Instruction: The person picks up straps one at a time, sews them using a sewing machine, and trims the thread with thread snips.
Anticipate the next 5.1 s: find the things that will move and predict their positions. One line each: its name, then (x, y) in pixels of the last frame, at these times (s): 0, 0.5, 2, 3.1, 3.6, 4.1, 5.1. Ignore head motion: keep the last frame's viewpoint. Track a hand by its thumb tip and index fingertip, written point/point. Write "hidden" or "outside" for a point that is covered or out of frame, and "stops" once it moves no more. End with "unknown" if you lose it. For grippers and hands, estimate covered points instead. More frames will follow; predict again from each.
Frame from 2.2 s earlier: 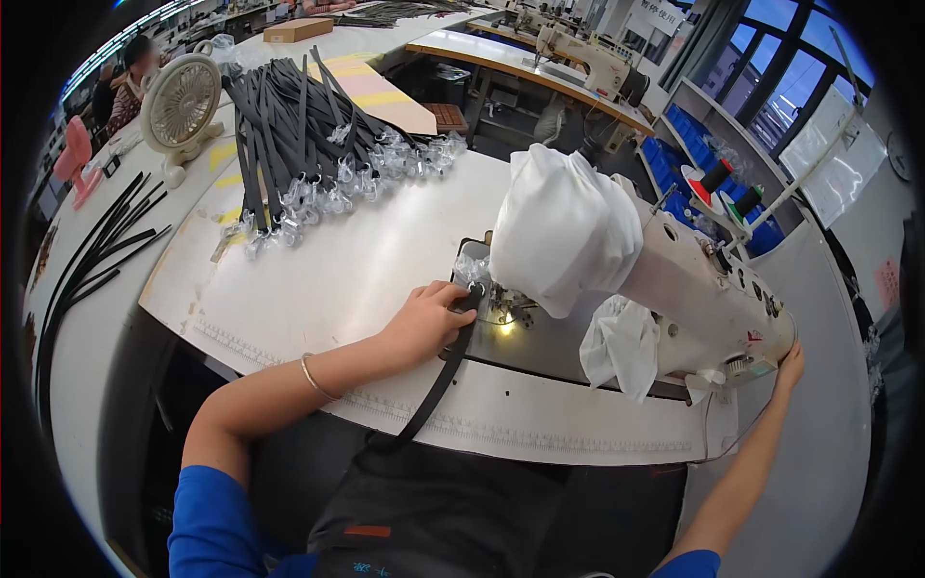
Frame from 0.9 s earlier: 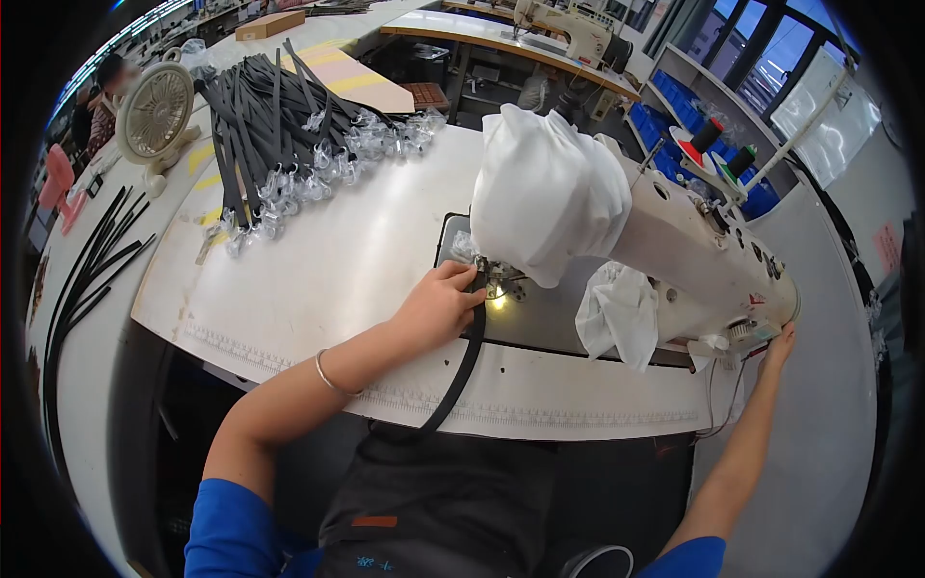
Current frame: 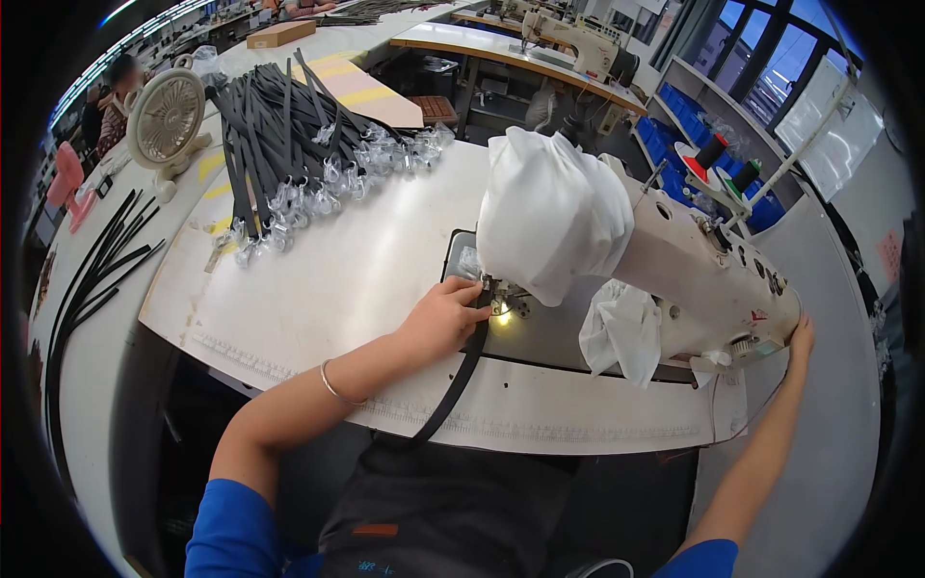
black strap with metal clasp: (460, 381) (466, 386) (465, 383) (463, 385) (467, 388) (477, 385) (480, 367)
thread snips: hidden hidden hidden hidden hidden (529, 413) (539, 376)
left hand: (467, 324)/(488, 310) (469, 329)/(487, 313) (473, 323)/(490, 305) (470, 321)/(488, 307) (471, 322)/(488, 308) (468, 332)/(479, 325) (499, 203)/(488, 194)
right hand: (802, 311)/(800, 317) (799, 326)/(791, 332) (805, 304)/(804, 307) (805, 317)/(804, 314) (784, 346)/(777, 347) (530, 391)/(512, 372) (516, 365)/(503, 352)

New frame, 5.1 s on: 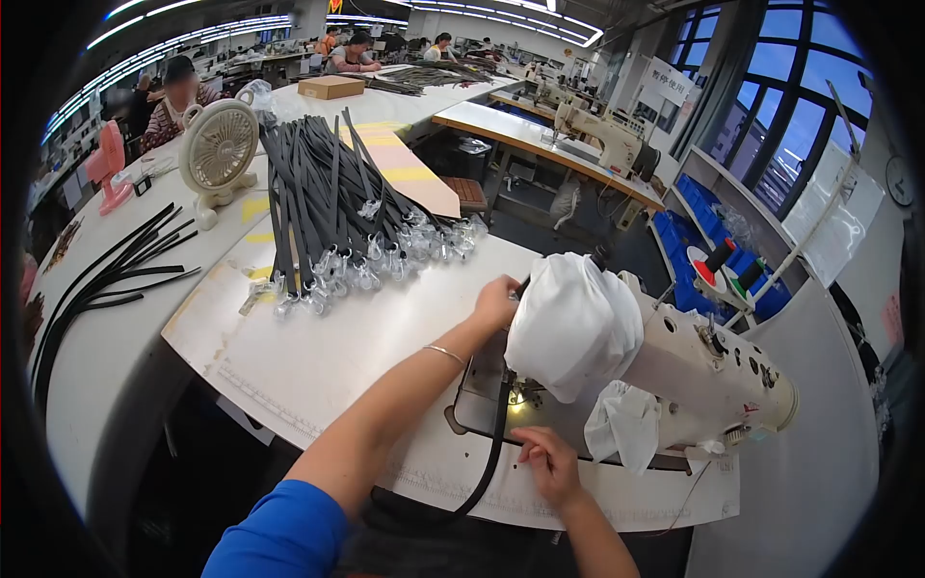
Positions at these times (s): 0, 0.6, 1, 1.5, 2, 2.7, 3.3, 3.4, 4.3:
black strap with metal clasp: (496, 448) (489, 471) (488, 468) (489, 485) (486, 489) (484, 496) (484, 500) (483, 500) (488, 473)
black strap with metal clasp: (520, 288) (477, 323) (473, 323) (467, 314) (290, 163) (81, 312) hidden hidden hidden
thread snips: (548, 460) (522, 457) (506, 455) (504, 479) (506, 478) (504, 480) (502, 493) (501, 494) (601, 466)
left hand: (524, 302)/(515, 291) (454, 397)/(459, 369) (453, 399)/(460, 371) (451, 385)/(455, 357) (137, 193)/(138, 177) (99, 312)/(101, 305) (482, 434)/(496, 420) stops
right hand: (529, 449)/(518, 437) (502, 410)/(497, 377) (498, 440)/(496, 417) (488, 464)/(490, 450) (489, 463)/(487, 452) (489, 467)/(489, 454) (484, 480)/(493, 468) (486, 481)/(497, 472) (590, 441)/(602, 417)

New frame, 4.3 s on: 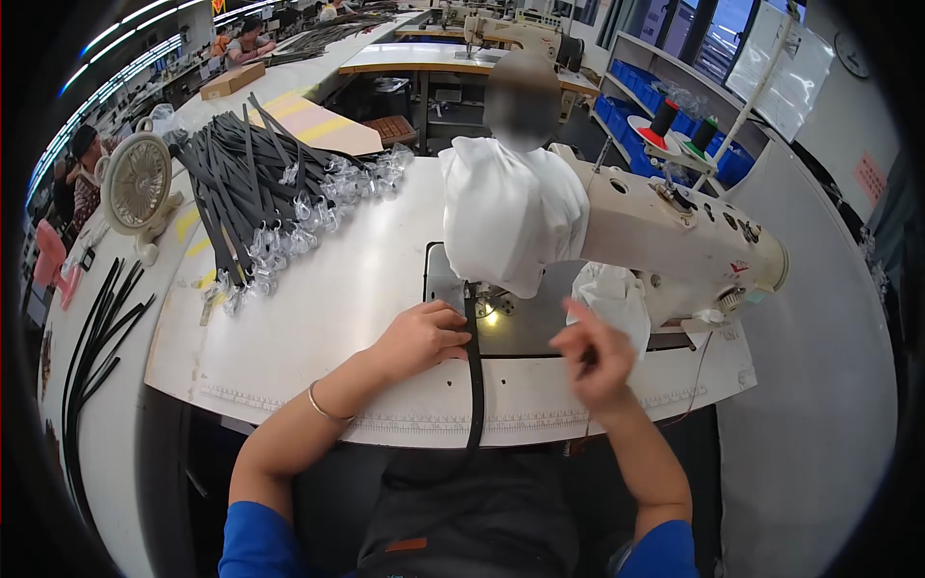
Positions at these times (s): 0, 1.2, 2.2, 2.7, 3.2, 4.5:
black strap with metal clasp: (477, 397) (475, 366) (474, 365) (472, 347) (469, 318) (450, 241)
thread snips: (587, 360) (699, 191) (695, 196) (700, 201) (723, 261) (797, 256)
left hand: (461, 356)/(467, 336) (463, 360)/(466, 335) (461, 359)/(468, 328) (462, 361)/(468, 323) (464, 357)/(466, 326) (456, 285)/(468, 272)
right hand: (567, 335)/(570, 305) (701, 188)/(679, 183) (704, 218)/(673, 180) (709, 220)/(676, 178) (721, 259)/(708, 214) (790, 253)/(799, 254)

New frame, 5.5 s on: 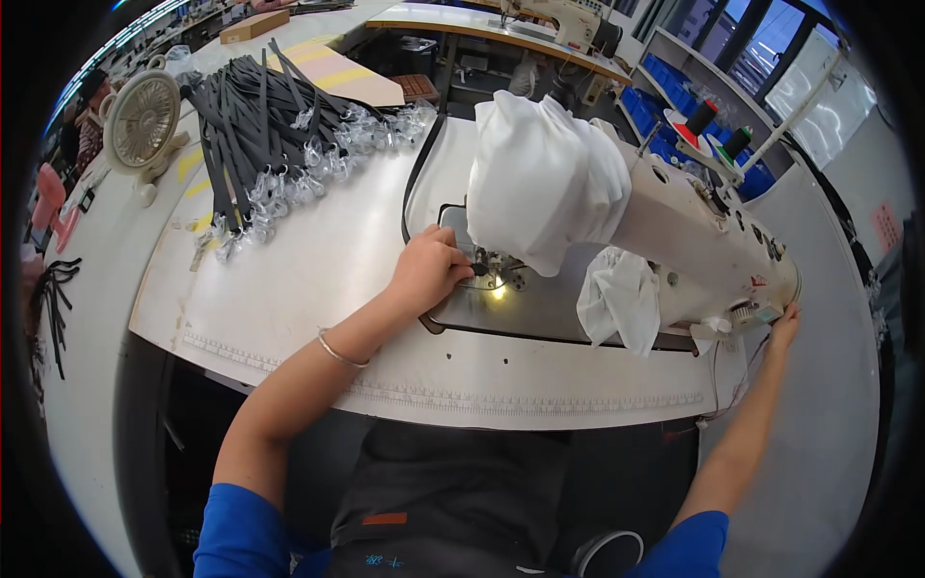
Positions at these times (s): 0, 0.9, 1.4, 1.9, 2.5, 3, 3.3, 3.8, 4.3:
black strap with metal clasp: (413, 176) (413, 174) (414, 176) (406, 183) (416, 238) (430, 262) (415, 354) (353, 419) (355, 378)
thread snips: (796, 314) (804, 305) (808, 286) (797, 307) (791, 331) (630, 363) (504, 363) (495, 362) (494, 378)
left hand: (466, 273)/(467, 264) (467, 268)/(469, 259) (468, 266)/(466, 262) (465, 262)/(456, 255) (473, 334)/(476, 323) (472, 354)/(474, 330) (459, 419)/(469, 395) (468, 486)/(477, 450) (475, 501)/(478, 474)
right hand: (790, 301)/(782, 302) (801, 295)/(791, 297) (804, 282)/(798, 288) (795, 293)/(788, 299) (790, 316)/(781, 314) (614, 348)/(615, 337) (509, 352)/(488, 331) (477, 352)/(468, 339) (473, 366)/(470, 356)

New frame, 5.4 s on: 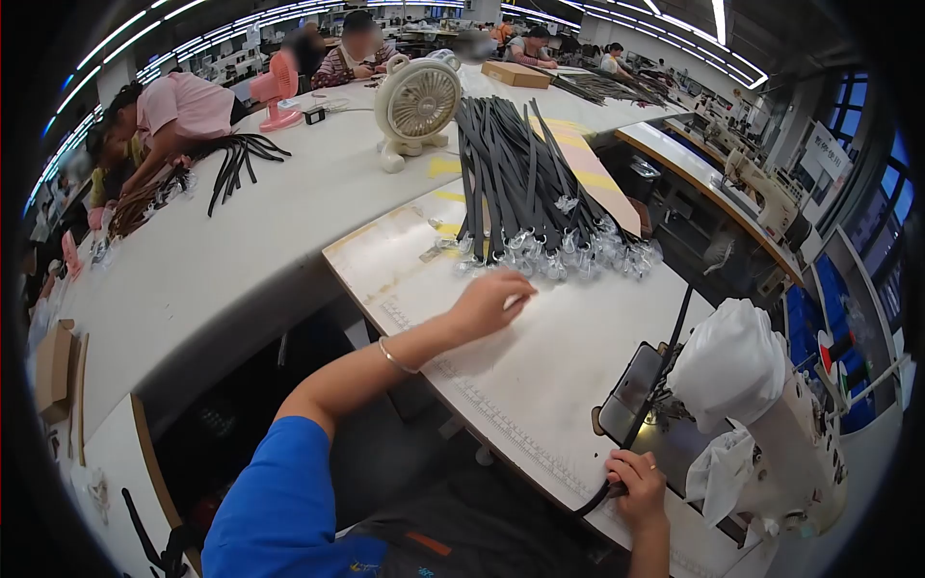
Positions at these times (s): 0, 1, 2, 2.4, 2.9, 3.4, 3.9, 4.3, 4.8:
black strap with metal clasp: (600, 494) (654, 384) (630, 441) (635, 437) (640, 426) (641, 425) (645, 418) (649, 410) (654, 400)
black strap with metal clasp: hidden (405, 288) (525, 429) (557, 457) (577, 461) stops
thread snips: (616, 490) hidden (614, 486) (612, 487) (611, 487) (603, 506) (610, 503) (630, 473) (644, 470)
left hand: (520, 309)/(532, 301) (489, 407)/(491, 402) (565, 402)/(596, 376) (599, 418)/(619, 419) (620, 433)/(637, 415) (616, 443)/(639, 414) (619, 442)/(638, 419) (617, 428)/(635, 426) (627, 420)/(641, 411)
right hand: (609, 472)/(612, 466) (619, 472)/(612, 465) (609, 473)/(616, 462) (610, 475)/(616, 463) (609, 476)/(615, 463) (604, 495)/(608, 481) (618, 495)/(613, 476) (637, 473)/(631, 449) (651, 468)/(656, 444)

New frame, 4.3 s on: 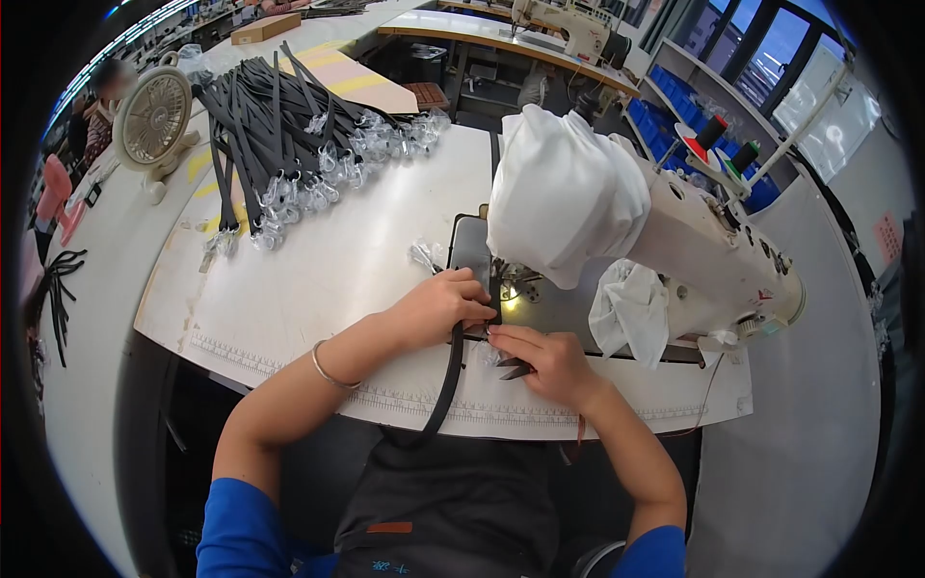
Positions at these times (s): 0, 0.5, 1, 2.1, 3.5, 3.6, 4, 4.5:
black strap with metal clasp: (496, 289) (497, 274) stops
black strap with metal clasp: (448, 387) (455, 383) (486, 391) stops
thread snips: (515, 368) (527, 358) (815, 296) (796, 325) hidden hidden hidden hidden
left hand: (471, 326)/(490, 314) (478, 311)/(490, 293) (478, 316)/(493, 299) (477, 309)/(492, 296) (482, 308)/(496, 286) stops
right hand: (524, 362)/(497, 344) (535, 351)/(522, 325) (814, 289)/(817, 291) (799, 315)/(790, 314) (799, 309)/(791, 313) (800, 309)/(792, 313) (800, 309)/(791, 310) (806, 290)/(807, 295)

